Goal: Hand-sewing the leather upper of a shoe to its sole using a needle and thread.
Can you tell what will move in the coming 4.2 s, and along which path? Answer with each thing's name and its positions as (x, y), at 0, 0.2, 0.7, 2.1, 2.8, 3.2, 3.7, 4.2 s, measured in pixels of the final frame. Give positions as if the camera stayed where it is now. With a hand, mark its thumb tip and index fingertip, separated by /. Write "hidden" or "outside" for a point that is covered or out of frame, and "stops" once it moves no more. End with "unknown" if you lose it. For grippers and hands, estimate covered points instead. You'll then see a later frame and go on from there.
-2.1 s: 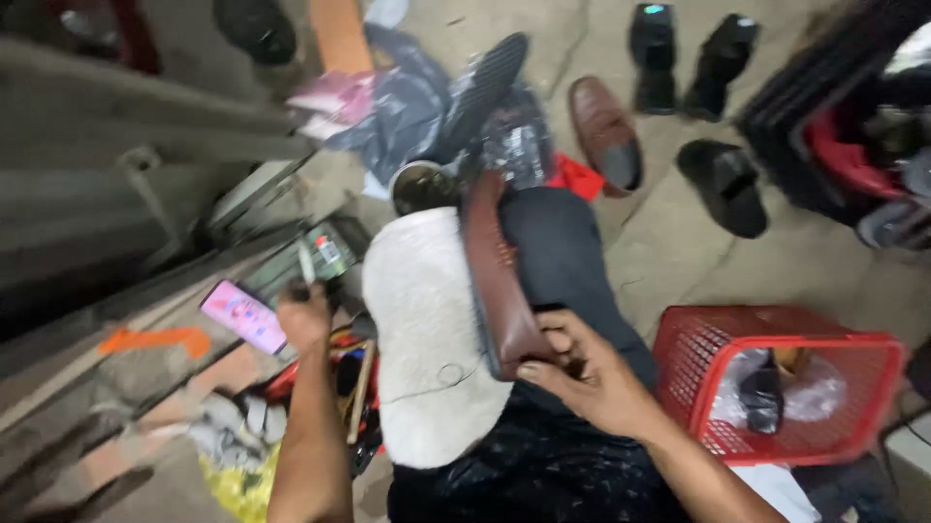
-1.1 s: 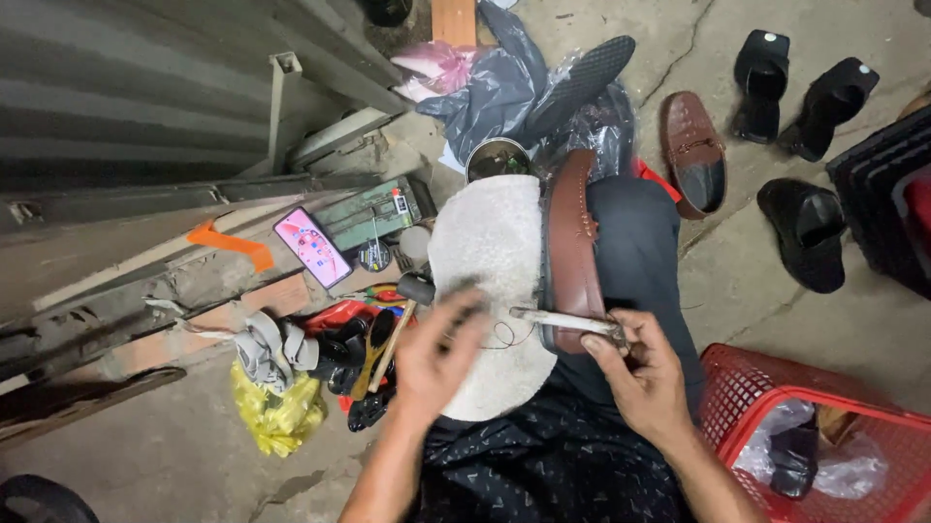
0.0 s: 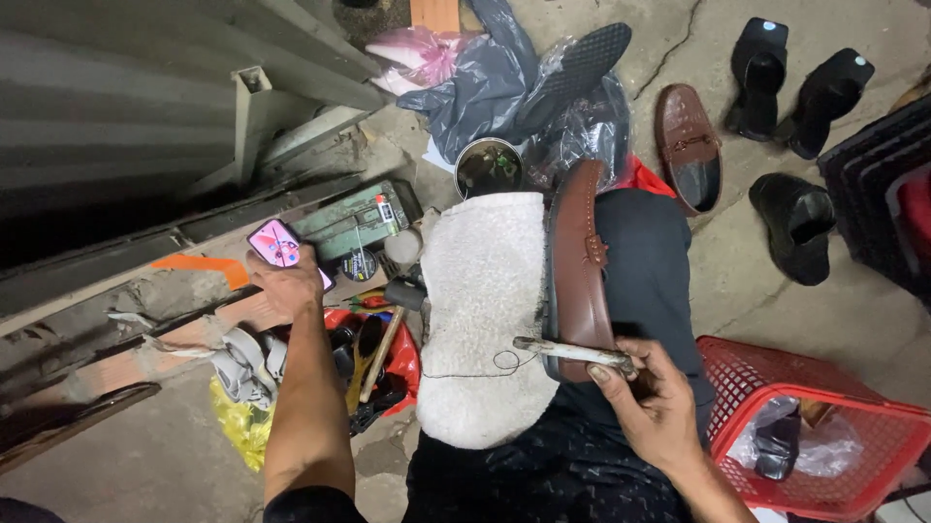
brown leather loafer with dark sole: (579, 272) (578, 272) (581, 270) (580, 290) (577, 290) (573, 280) (605, 288) (644, 294)
slim white-metal cobbler's knife: (573, 352) (573, 352) (575, 344) (581, 353) (413, 298) (354, 218) (367, 226) (367, 226)
stitching awl needle: (359, 253) (359, 253) (359, 253) (359, 253) hidden hidden (343, 274) (599, 409)
left hand: (304, 246)/(250, 253) (303, 247)/(256, 251) (327, 315)/(316, 309) (502, 424)/(518, 404) (408, 317)/(404, 309) (357, 233)/(357, 239) (351, 284)/(348, 268) (588, 454)/(601, 419)
right hand: (600, 373)/(610, 352) (600, 373)/(609, 354) (611, 367)/(634, 325) (600, 376)/(608, 354) (595, 385)/(611, 336) (563, 392)/(568, 355) (624, 387)/(631, 368) (644, 402)/(649, 367)

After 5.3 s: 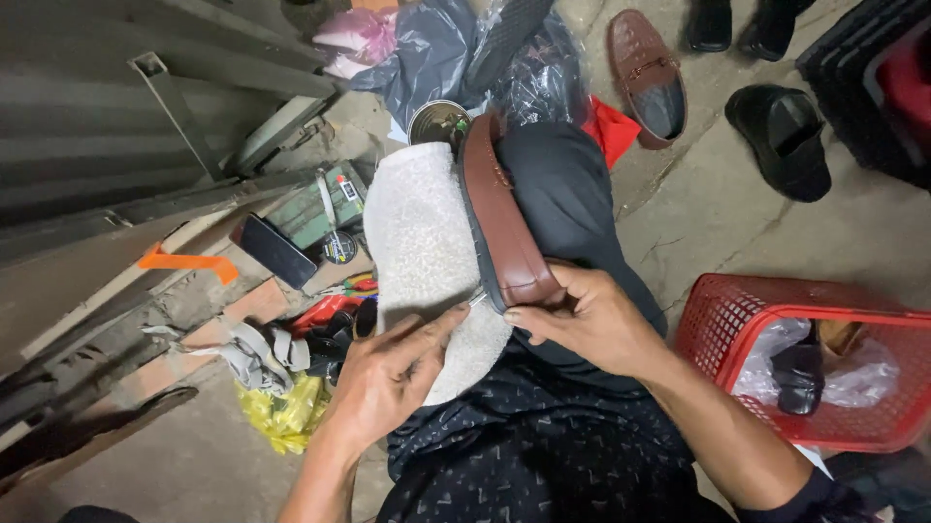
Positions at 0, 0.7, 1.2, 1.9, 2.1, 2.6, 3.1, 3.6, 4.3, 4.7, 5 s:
brown leather loafer with dark sole: (503, 218) (506, 208) (505, 205) (504, 204) (504, 201) (502, 203) (503, 201) (463, 220) (429, 228) (479, 226) (479, 228)
stitching awl needle: (465, 307) (493, 298) (504, 293) (508, 289) (508, 288) (508, 284) (509, 281) (386, 300) (346, 299) (420, 306) (425, 318)
black sewing thread: hidden hidden hidden hidden hidden hidden hidden (405, 341) (416, 309) (427, 330) hidden
left hand: (438, 346)/(462, 311) (466, 344)/(500, 296) (475, 333)/(510, 287) (491, 325)/(519, 285) (485, 328)/(514, 285) (495, 319)/(524, 287) (500, 309)/(526, 275) (381, 312)/(397, 300) (348, 309)/(361, 300) (417, 317)/(423, 312) (422, 337)/(437, 301)
right hand: (512, 323)/(513, 311) (526, 309)/(542, 303) (528, 304)/(549, 302) (537, 296)/(545, 303) (536, 296)/(543, 299) (535, 296)/(546, 304) (533, 294)/(545, 300) (541, 301)/(539, 298) (499, 310)/(489, 291) (545, 303)/(529, 299) (499, 269)/(478, 274)

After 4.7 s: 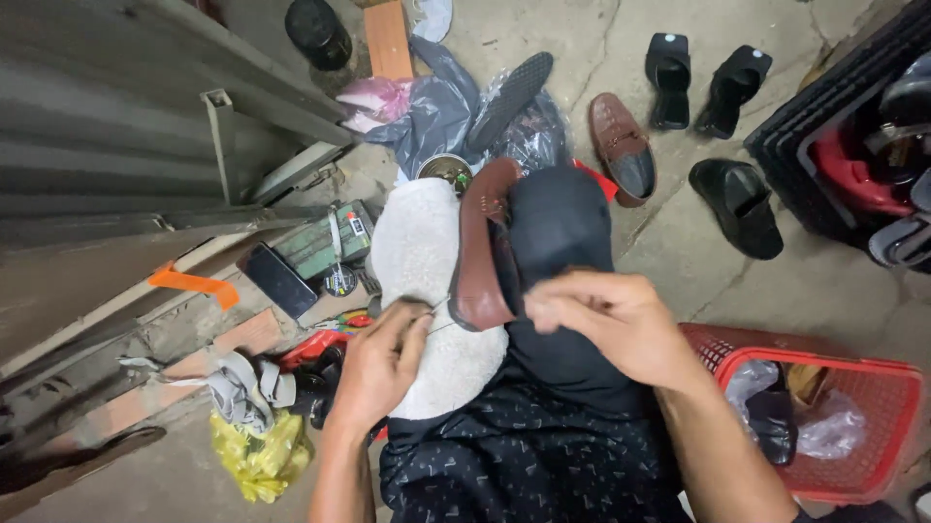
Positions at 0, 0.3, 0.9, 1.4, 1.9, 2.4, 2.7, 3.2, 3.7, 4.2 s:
brown leather loafer with dark sole: (484, 247) (483, 251) (481, 254) (481, 254) (487, 260) (481, 264) (483, 264) (508, 261) (499, 253) (492, 232)
stitching awl needle: (431, 311) (435, 320) (424, 328) (425, 326) (448, 320) (440, 330) (411, 355) (451, 330) (427, 346) (427, 355)
black sewing thread: (439, 325) hidden hidden hidden hidden hidden (436, 334) (469, 319) (456, 328) (451, 332)
left hand: (426, 322)/(430, 321) (431, 340)/(444, 311) (420, 334)/(433, 310) (421, 335)/(432, 311) (461, 335)/(450, 336) (458, 336)/(424, 348) (436, 359)/(395, 378) (449, 333)/(441, 355) (438, 348)/(417, 376) (442, 362)/(426, 362)
right hand: (544, 306)/(529, 304) (500, 286)/(481, 290) (477, 294)/(472, 301) (489, 305)/(467, 297) (522, 301)/(538, 316) (511, 309)/(521, 326) (511, 303)/(487, 311) (574, 276)/(587, 290) (503, 347)/(498, 316) (466, 324)/(470, 319)

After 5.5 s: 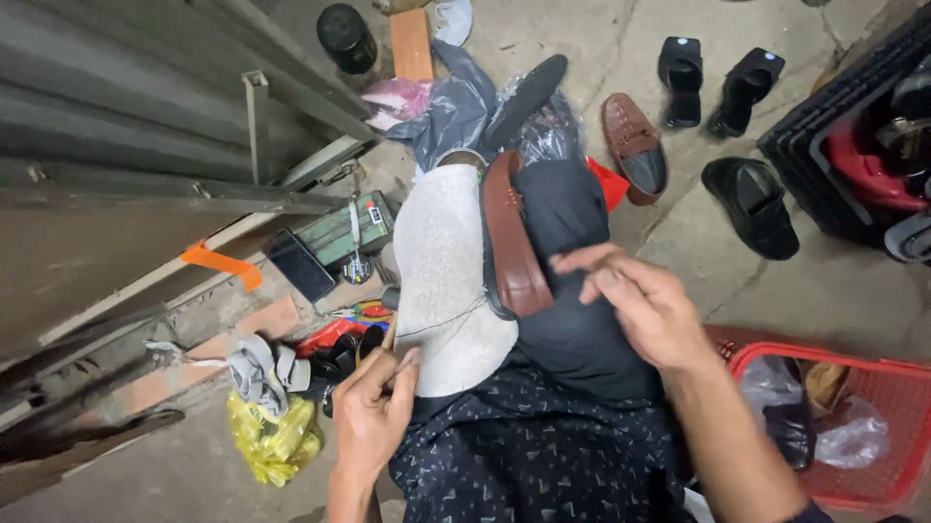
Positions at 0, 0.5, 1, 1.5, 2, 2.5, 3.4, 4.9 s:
stitching awl needle: (396, 359) (477, 304) (471, 297) (446, 333) (242, 424) (484, 310) (375, 319) (483, 307)
black sewing thread: (445, 320) (494, 283) (491, 275) (485, 300) (436, 301) (433, 296) (461, 275) (461, 275)
left hand: (414, 360)/(395, 397) (494, 304)/(481, 329) (492, 286)/(494, 272) (466, 377)/(456, 383) (258, 419)/(246, 415) (500, 322)/(508, 315) (384, 324)/(377, 302) (459, 341)/(487, 308)
right hand: (599, 277)/(582, 304) (774, 191)/(778, 216) (632, 253)/(631, 227) (548, 309)/(555, 270) (652, 234)/(636, 268) (653, 208)/(650, 229) (564, 324)/(567, 264) (515, 317)/(518, 293)

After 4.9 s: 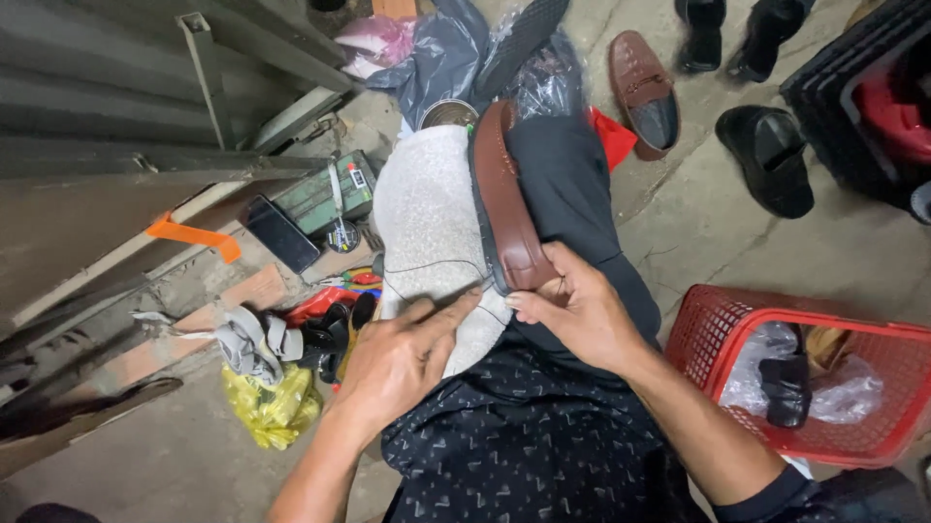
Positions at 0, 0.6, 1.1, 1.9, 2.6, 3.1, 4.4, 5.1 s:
brown leather loafer with dark sole: (508, 203) (507, 186) (509, 180) (509, 181) (461, 211) (461, 217) (462, 234) (468, 235)
stitching awl needle: (476, 291) (492, 278) (509, 260) (508, 258) (384, 284) (378, 285) (403, 267) (411, 264)
black sewing thread: (433, 266) (433, 266) (433, 266) (433, 266) (433, 266) (470, 305) (427, 313) (449, 310)
left hand: (450, 328)/(479, 291) (476, 319)/(498, 277) (491, 290)/(519, 261) (505, 280)/(527, 258) (376, 296)/(391, 285) (373, 292)/(384, 284) (393, 284)/(411, 283) (403, 296)/(425, 285)
right hand: (511, 299)/(515, 271) (520, 287)/(520, 270) (529, 278)/(517, 241) (527, 274)/(517, 239) (701, 200)/(728, 155) (507, 244)/(499, 241) (456, 247)/(444, 233) (457, 262)/(454, 247)

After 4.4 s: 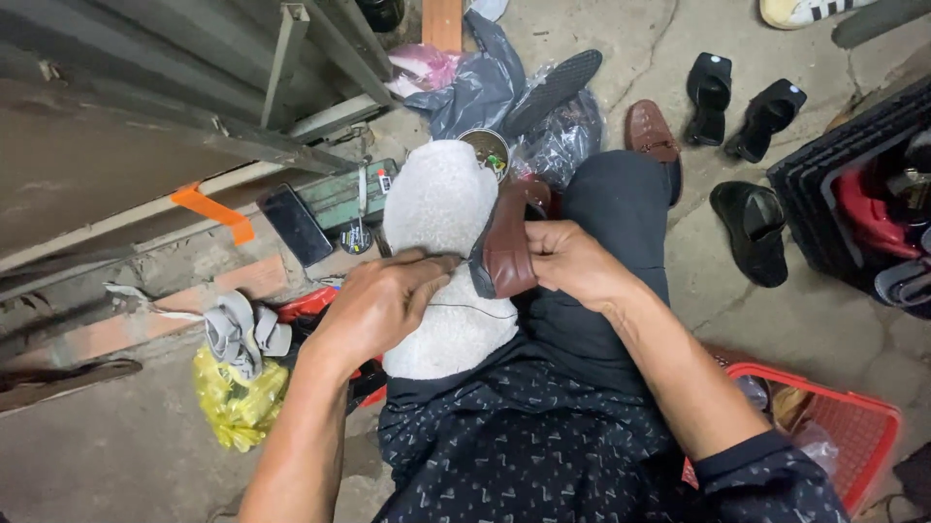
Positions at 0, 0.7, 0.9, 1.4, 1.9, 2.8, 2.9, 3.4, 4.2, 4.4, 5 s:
brown leather loafer with dark sole: (505, 243) (505, 247) (511, 238) (519, 231) (520, 231) (540, 220) (540, 208) (536, 208) (557, 222) stops
stitching awl needle: (455, 261) (458, 261) (457, 258) (477, 267) (396, 289) (463, 264) (477, 263) (450, 342) (426, 290) (499, 285) (497, 299)
black sewing thread: (473, 307) (479, 311) (481, 313) (499, 315) (447, 266) (492, 265) (497, 269) (463, 279) (486, 279) (462, 255) (452, 272)
left hand: (445, 275)/(459, 279) (446, 291)/(467, 284) (438, 280)/(461, 259) (487, 277)/(469, 283) (414, 300)/(380, 310) (479, 268)/(479, 241) (494, 270)/(502, 251) (467, 339)/(448, 374) (440, 289)/(450, 273) (506, 296)/(529, 284) (521, 307)/(516, 321)
right hand: (497, 254)/(485, 240) (491, 270)/(489, 256) (520, 271)/(492, 269) (556, 255)/(531, 252) (544, 252)/(522, 241) (524, 294)/(542, 220) (515, 288)/(525, 223) (508, 295)/(517, 244) (666, 234)/(655, 270) (716, 222)/(711, 253) (755, 236)/(745, 264)

